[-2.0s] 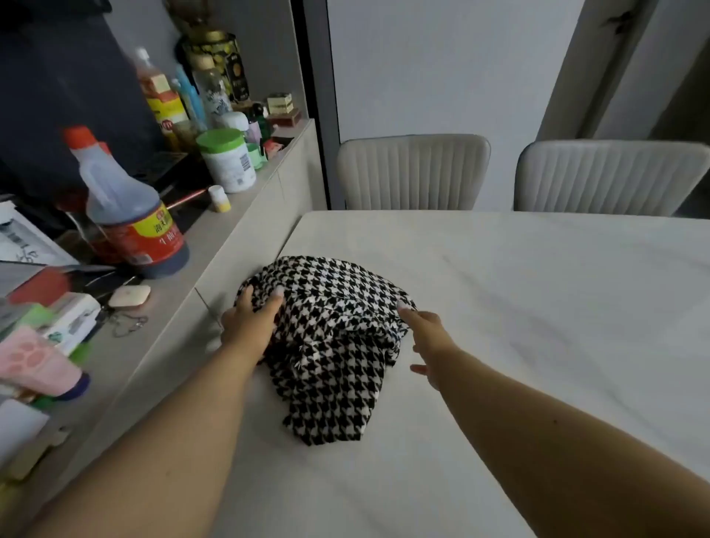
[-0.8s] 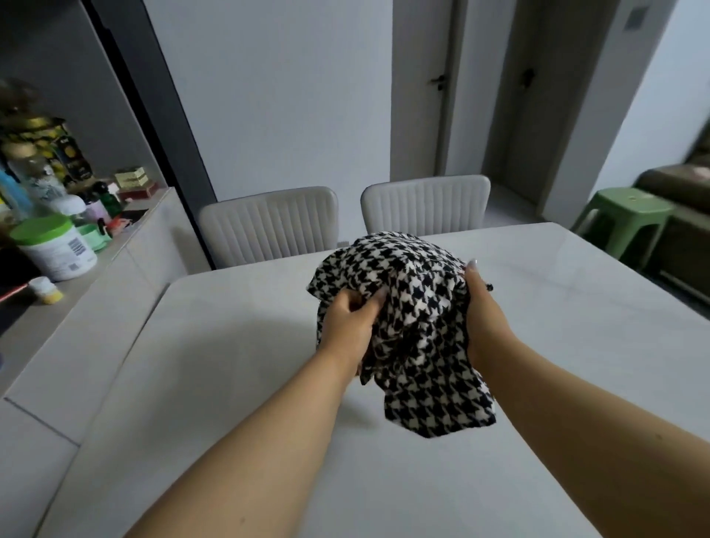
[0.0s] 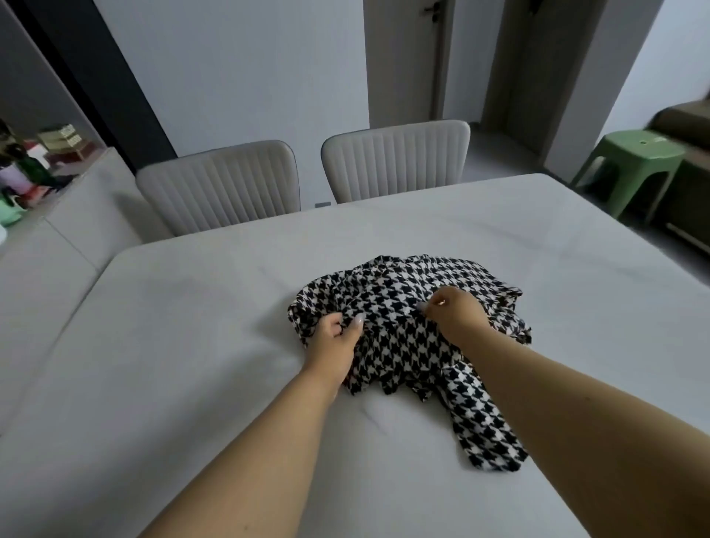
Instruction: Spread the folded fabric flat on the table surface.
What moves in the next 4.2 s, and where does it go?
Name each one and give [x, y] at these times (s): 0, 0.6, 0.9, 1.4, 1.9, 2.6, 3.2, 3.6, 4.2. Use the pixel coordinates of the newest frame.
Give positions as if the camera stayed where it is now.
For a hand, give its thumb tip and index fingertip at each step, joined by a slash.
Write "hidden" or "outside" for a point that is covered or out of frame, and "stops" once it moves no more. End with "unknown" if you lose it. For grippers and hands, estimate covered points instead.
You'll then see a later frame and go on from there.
black and white houndstooth fabric: [408, 327] [389, 328] [347, 337] [327, 407] [339, 424] [387, 307] [397, 312] [403, 327] [385, 395]
left hand: [360, 315]/[343, 315] [320, 257]/[330, 265] [215, 270]/[256, 291] [291, 343]/[302, 345] [262, 364]/[277, 377] [172, 333]/[184, 353] [289, 346]/[274, 339] [343, 405]/[348, 408] [308, 374]/[301, 365]
right hand: [417, 302]/[429, 310] [404, 295]/[418, 295] [416, 280]/[449, 278] [284, 344]/[289, 349] [314, 340]/[350, 333] [443, 260]/[471, 267] [329, 396]/[328, 403] [334, 357]/[348, 339] [307, 320]/[318, 322]

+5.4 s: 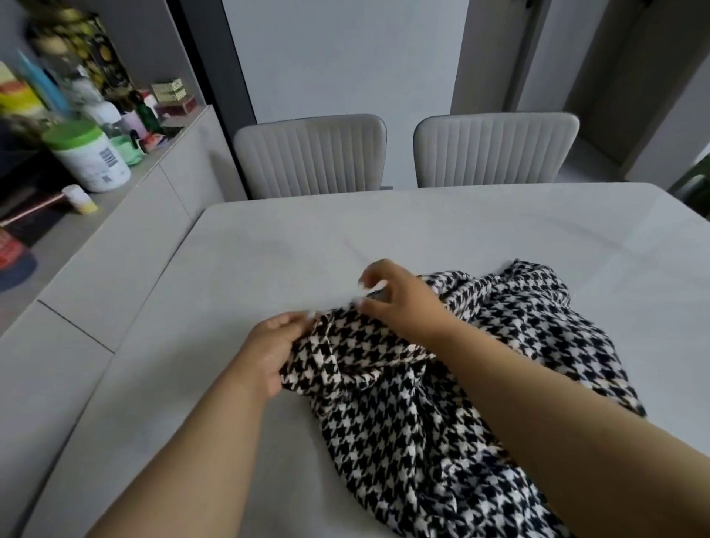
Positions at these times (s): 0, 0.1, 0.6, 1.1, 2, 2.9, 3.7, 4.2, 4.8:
black and white houndstooth fabric: [449, 394] [449, 394] [456, 394] [431, 330] [436, 353] [456, 405] [425, 396] [372, 393] [420, 294]
left hand: [320, 317]/[324, 318] [303, 312]/[304, 304] [396, 412]/[364, 407] [226, 290]/[252, 293] [407, 424]/[398, 442] [336, 282]/[338, 282] [310, 297]/[312, 314] [274, 322]/[273, 348] [301, 306]/[286, 314]
right hand: [349, 303]/[356, 286] [376, 337]/[373, 301] [445, 323]/[466, 272] [517, 260]/[524, 266] [516, 386]/[519, 371] [406, 321]/[408, 316] [434, 295]/[449, 302] [459, 333]/[467, 334] [467, 291]/[476, 267]

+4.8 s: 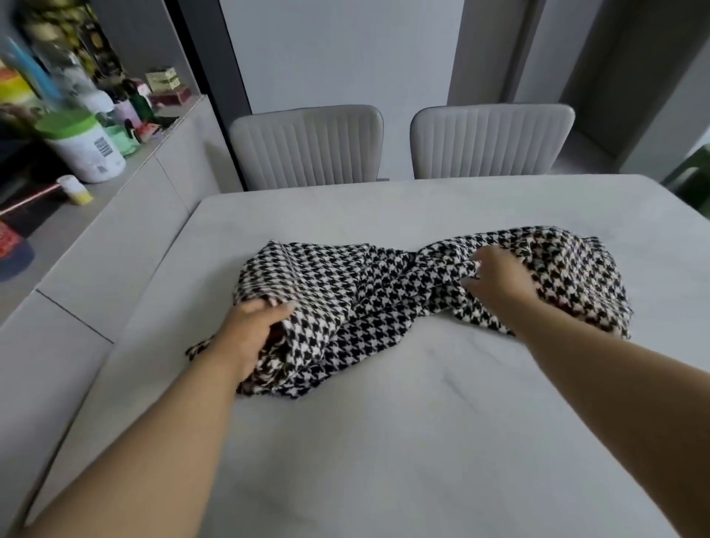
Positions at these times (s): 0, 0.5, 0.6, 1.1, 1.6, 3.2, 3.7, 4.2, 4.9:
black and white houndstooth fabric: [416, 283] [410, 283] [407, 293] [397, 354] [373, 350] [335, 300] [356, 320] [373, 323] [356, 333]
left hand: [300, 295]/[284, 303] [271, 321]/[279, 325] [231, 313]/[245, 318] [207, 314]/[220, 339] [162, 326]/[191, 357] [151, 206]/[143, 202] [203, 366]/[187, 368] [244, 351]/[228, 341] [152, 393]/[126, 409]
right hand: [463, 280]/[471, 256] [384, 335]/[379, 323] [418, 344]/[417, 335] [344, 295]/[355, 272] [355, 293]/[371, 276] [389, 182]/[390, 154] [352, 432]/[334, 406] [351, 377]/[363, 373] [277, 389]/[299, 382]

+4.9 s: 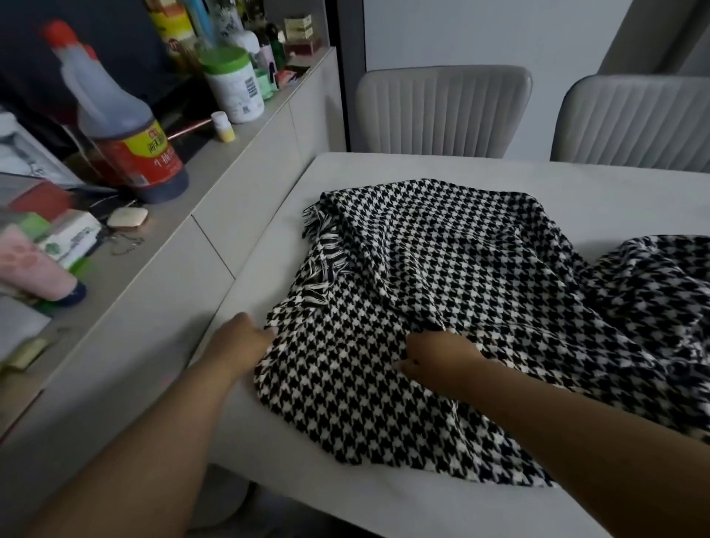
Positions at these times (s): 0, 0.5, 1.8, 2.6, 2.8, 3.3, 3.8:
black and white houndstooth fabric: [499, 322] [467, 321] [450, 339] [495, 323] [502, 332] [514, 328] [426, 276]
left hand: [272, 333]/[247, 342] [226, 329]/[227, 324] [298, 340]/[286, 317] [435, 425]/[424, 438] [441, 409]/[440, 425] [570, 412]/[556, 423] outside
right hand: [393, 359]/[414, 357] [367, 375]/[383, 352] [432, 312]/[458, 298] [533, 407]/[552, 423] [555, 401]/[569, 420] [639, 407]/[651, 430] outside

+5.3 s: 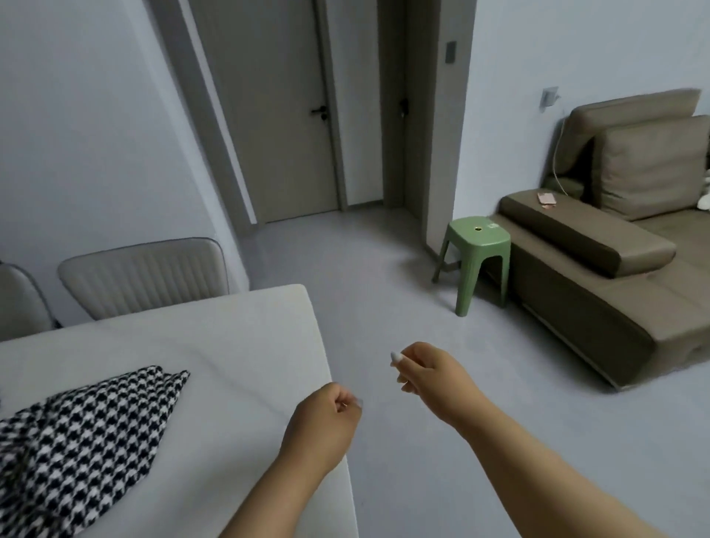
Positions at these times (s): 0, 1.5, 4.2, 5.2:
black and white houndstooth fabric: [78, 449] outside [132, 403] [134, 409]
left hand: [356, 397]/[354, 411] [58, 509]/[72, 519] [230, 492]/[237, 469] outside
right hand: [392, 350]/[394, 368] [146, 372]/[162, 376] [214, 315]/[216, 314] [218, 310]/[211, 303]

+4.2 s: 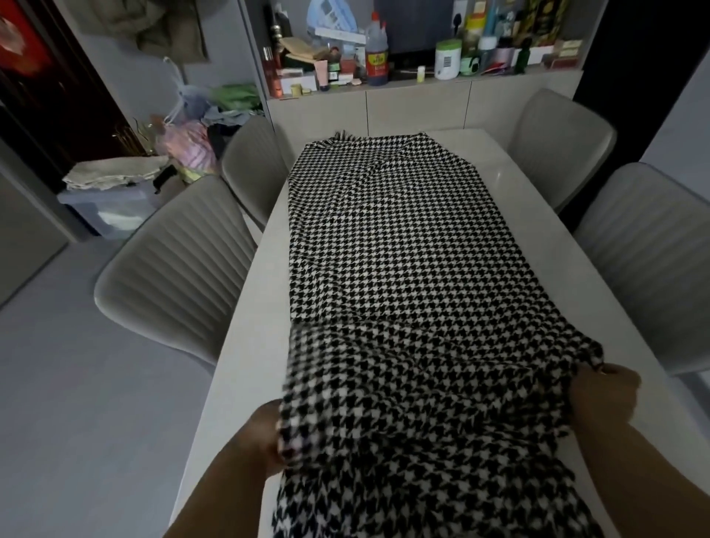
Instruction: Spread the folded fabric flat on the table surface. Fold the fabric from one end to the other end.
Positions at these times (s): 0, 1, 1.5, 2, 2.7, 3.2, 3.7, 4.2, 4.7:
black and white houndstooth fabric: [405, 300] [404, 302] [401, 311] [399, 334] [410, 423] [411, 426] [413, 428] [409, 391] [413, 391]
left hand: [304, 407]/[319, 413] [228, 385]/[227, 395] unknown
right hand: [579, 361]/[587, 364] [602, 365]/[610, 352] [657, 228]/[658, 228] [557, 380]/[591, 389] [641, 533]/outside unknown

